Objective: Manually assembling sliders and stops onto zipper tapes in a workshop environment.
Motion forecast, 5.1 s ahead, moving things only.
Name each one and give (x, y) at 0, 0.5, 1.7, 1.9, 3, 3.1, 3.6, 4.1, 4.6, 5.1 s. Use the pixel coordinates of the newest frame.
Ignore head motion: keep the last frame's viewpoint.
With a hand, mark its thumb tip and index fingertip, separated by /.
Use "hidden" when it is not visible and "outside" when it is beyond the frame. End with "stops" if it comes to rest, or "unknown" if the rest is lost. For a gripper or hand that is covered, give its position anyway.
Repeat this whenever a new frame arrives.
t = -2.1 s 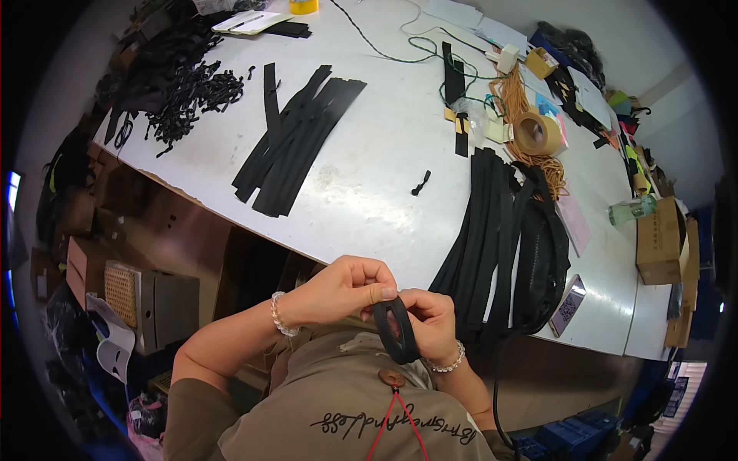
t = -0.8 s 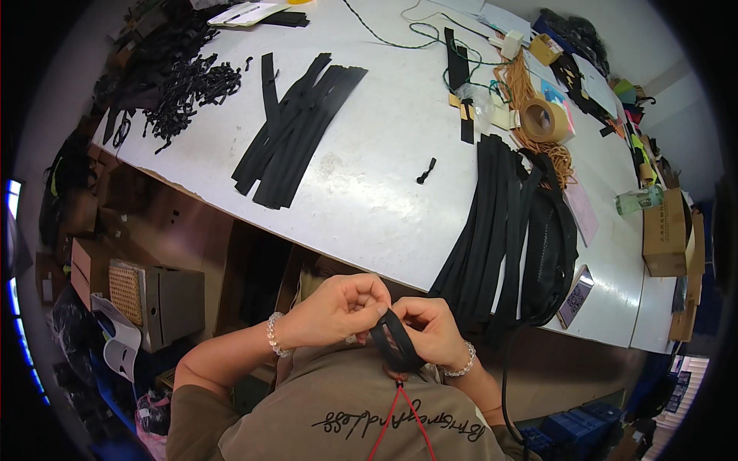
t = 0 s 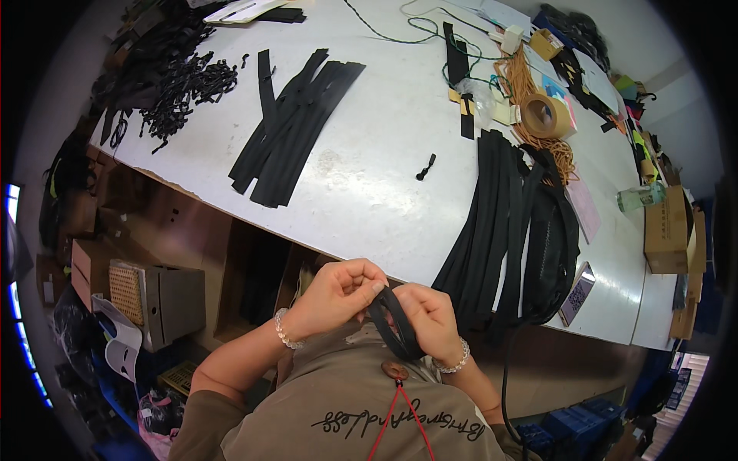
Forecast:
black zipper tape: (394, 325) (390, 323) (397, 300) (408, 263) (326, 275) (325, 277) (302, 292) (345, 242) (336, 224) (350, 231)
left hand: (381, 286)/(385, 292) (381, 286)/(383, 291) (389, 278)/(396, 267) (405, 279)/(410, 245) (344, 210)/(338, 209) (340, 215)/(332, 216) (307, 270)/(302, 276) (353, 205)/(349, 201) (356, 123)/(350, 125) (345, 134)/(341, 139)
right hand: (399, 302)/(391, 311) (383, 304)/(381, 303) (411, 297)/(412, 282) (412, 268)/(421, 253) (343, 220)/(340, 231) (338, 227)/(337, 240) (309, 280)/(313, 294) (359, 229)/(350, 250) (350, 135)/(340, 149) (347, 148)/(340, 162)

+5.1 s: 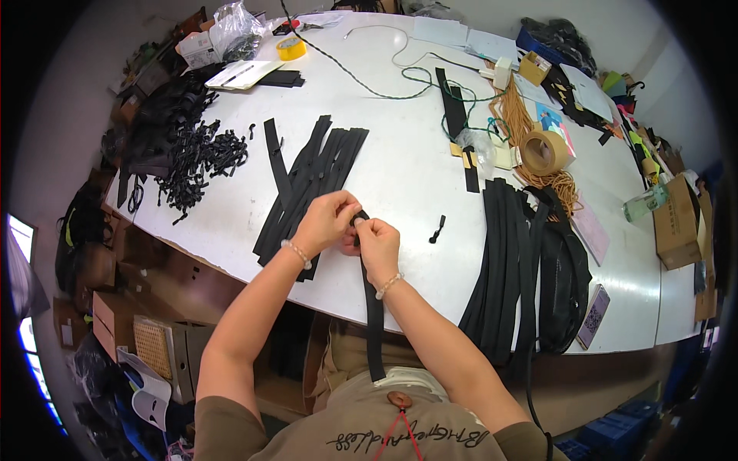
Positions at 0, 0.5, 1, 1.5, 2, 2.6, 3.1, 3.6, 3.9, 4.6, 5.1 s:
black zipper tape: (372, 297) (371, 298) (365, 321) (390, 311) (411, 342) (423, 324) (428, 353) (425, 368) (410, 370) (401, 377) (408, 381)
left hand: (359, 207)/(355, 211) (363, 218)/(366, 232) (392, 283)/(394, 257) (400, 322)/(408, 283) (403, 333)/(425, 320) (407, 268)/(409, 257) (427, 306)/(421, 304) (410, 319)/(403, 322) (408, 323)/(400, 330) (396, 353)/(398, 352) (394, 367)/(395, 355)
right hand: (362, 219)/(357, 234) (377, 261)/(374, 267) (409, 285)/(403, 269) (416, 321)/(409, 310) (431, 306)/(417, 300) (428, 340)/(412, 316) (441, 326)/(424, 310) (409, 336)/(400, 329) (402, 344)/(392, 345) (407, 360)/(394, 354) (425, 362)/(418, 350)

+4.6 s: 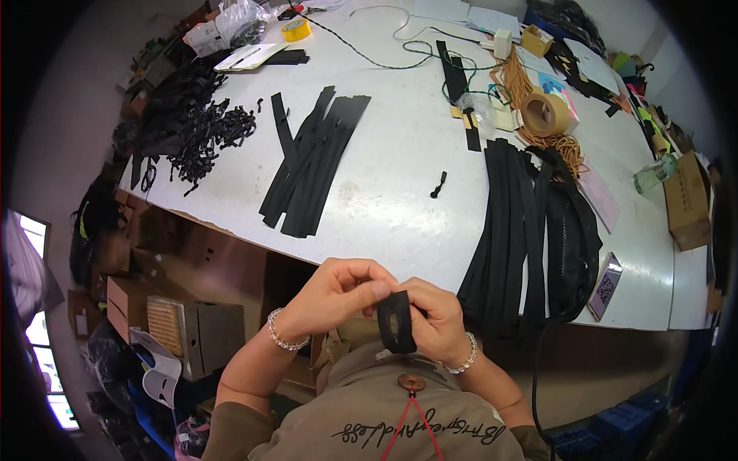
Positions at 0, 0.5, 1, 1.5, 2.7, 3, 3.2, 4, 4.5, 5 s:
black zipper tape: (395, 323) (402, 326) (396, 289) (403, 302) (418, 317) (417, 319) (417, 319) (422, 312) stops
left hand: (390, 294)/(392, 295) (388, 311)/(388, 295) (382, 315)/(387, 309) (400, 332)/(399, 322) (418, 306)/(421, 305) (417, 307)/(420, 306) (418, 308)/(422, 307) (417, 313)/(419, 310) (419, 315)/(420, 309) (420, 309)/(421, 308)
right hand: (403, 306)/(389, 299) (420, 305)/(413, 292) (418, 308)/(414, 302) (424, 329)/(424, 323) (434, 308)/(431, 308) (434, 311)/(432, 311) (433, 310)/(432, 310) (429, 314)/(430, 313) (432, 313)/(431, 312) (436, 310)/(435, 310)

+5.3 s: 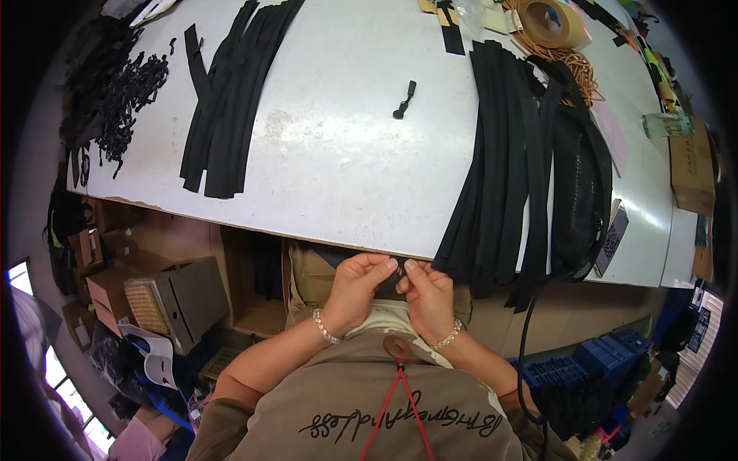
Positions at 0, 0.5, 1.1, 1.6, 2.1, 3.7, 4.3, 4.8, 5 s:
black zipper tape: (394, 274) (396, 277) (397, 283) (401, 318) (393, 382) (317, 442) (279, 450) (324, 340) (335, 324)
left hand: (393, 264)/(395, 261) (392, 264)/(399, 265) (393, 261)/(399, 259) (394, 293)/(398, 280) (408, 287)/(405, 286) (373, 297)/(376, 315) (301, 239)/(313, 264) (351, 250)/(366, 232) (358, 249)/(372, 230)
right hand: (410, 265)/(406, 265) (412, 264)/(407, 266) (413, 259)/(409, 264) (410, 288)/(411, 282) (400, 301)/(385, 277) (380, 313)/(365, 320) (375, 368)/(360, 370) (372, 291)/(360, 295) (371, 287)/(359, 290)

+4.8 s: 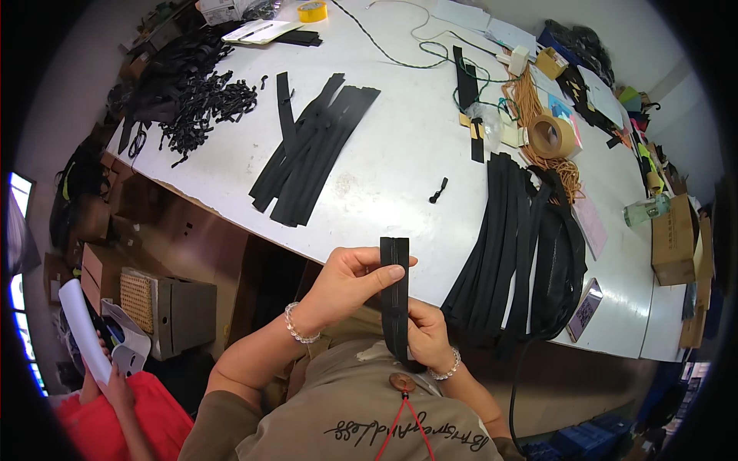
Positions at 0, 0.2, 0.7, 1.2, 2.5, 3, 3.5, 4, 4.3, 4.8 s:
black zipper tape: (394, 304) (395, 298) (392, 285) (382, 283) (379, 277) (313, 170) (324, 171) stops
black zipper slider with pull: (438, 191) (438, 191) (438, 191) (438, 191) (438, 191) (438, 191) (438, 191) (445, 207) (460, 241) (460, 241)
black zipper tape: hidden hidden hidden hidden hidden hidden hidden hidden (520, 252) (503, 292)
left hand: (400, 273)/(409, 266) (403, 275)/(412, 266) (397, 241)/(407, 239) (377, 216)/(387, 213) (372, 264)/(386, 271) (314, 114)/(310, 116) (399, 276)/(414, 273) outside (396, 357)/(419, 369) (433, 291)/(446, 284)
right hand: (397, 316)/(386, 318) (395, 315)/(385, 316) (395, 299)/(381, 295) (390, 317)/(379, 317) (386, 308)/(381, 292) (399, 316)/(400, 299) (473, 252)/(481, 244) (442, 230)/(447, 218) (517, 253)/(530, 245) (515, 281)/(509, 277)

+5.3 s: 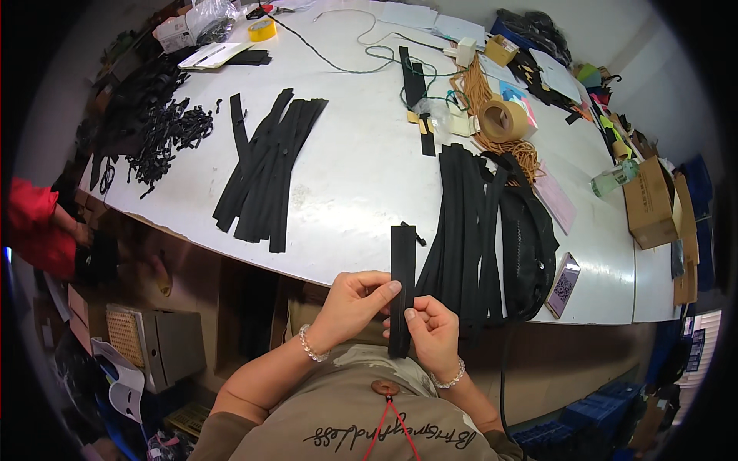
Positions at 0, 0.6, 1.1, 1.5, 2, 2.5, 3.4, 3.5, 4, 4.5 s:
black zipper slider with pull: (416, 237) (416, 237) (422, 241) (409, 265) (386, 277) (381, 274) (397, 276) (397, 277) hidden hidden
black zipper tape: (401, 290) (408, 309) (427, 316) (414, 313) (402, 316) (402, 318) (400, 324) (402, 324) (399, 324) (391, 321)
left hand: (398, 286)/(403, 292) (406, 302)/(408, 307) (424, 242)/(429, 234) (402, 252)/(409, 248) (381, 263)/(396, 261) (388, 280)/(389, 257) (397, 280)/(399, 279) (396, 280)/(399, 280) (399, 279)/(404, 281) (404, 273)/(410, 273)
right hand: (410, 312)/(401, 308) (439, 293)/(432, 282) (450, 295)/(452, 295) (430, 293)/(434, 285) (416, 295)/(419, 286) (417, 295)/(418, 286) (408, 284)/(411, 291) (409, 283)/(410, 294) (411, 280)/(405, 295) (427, 276)/(416, 288)

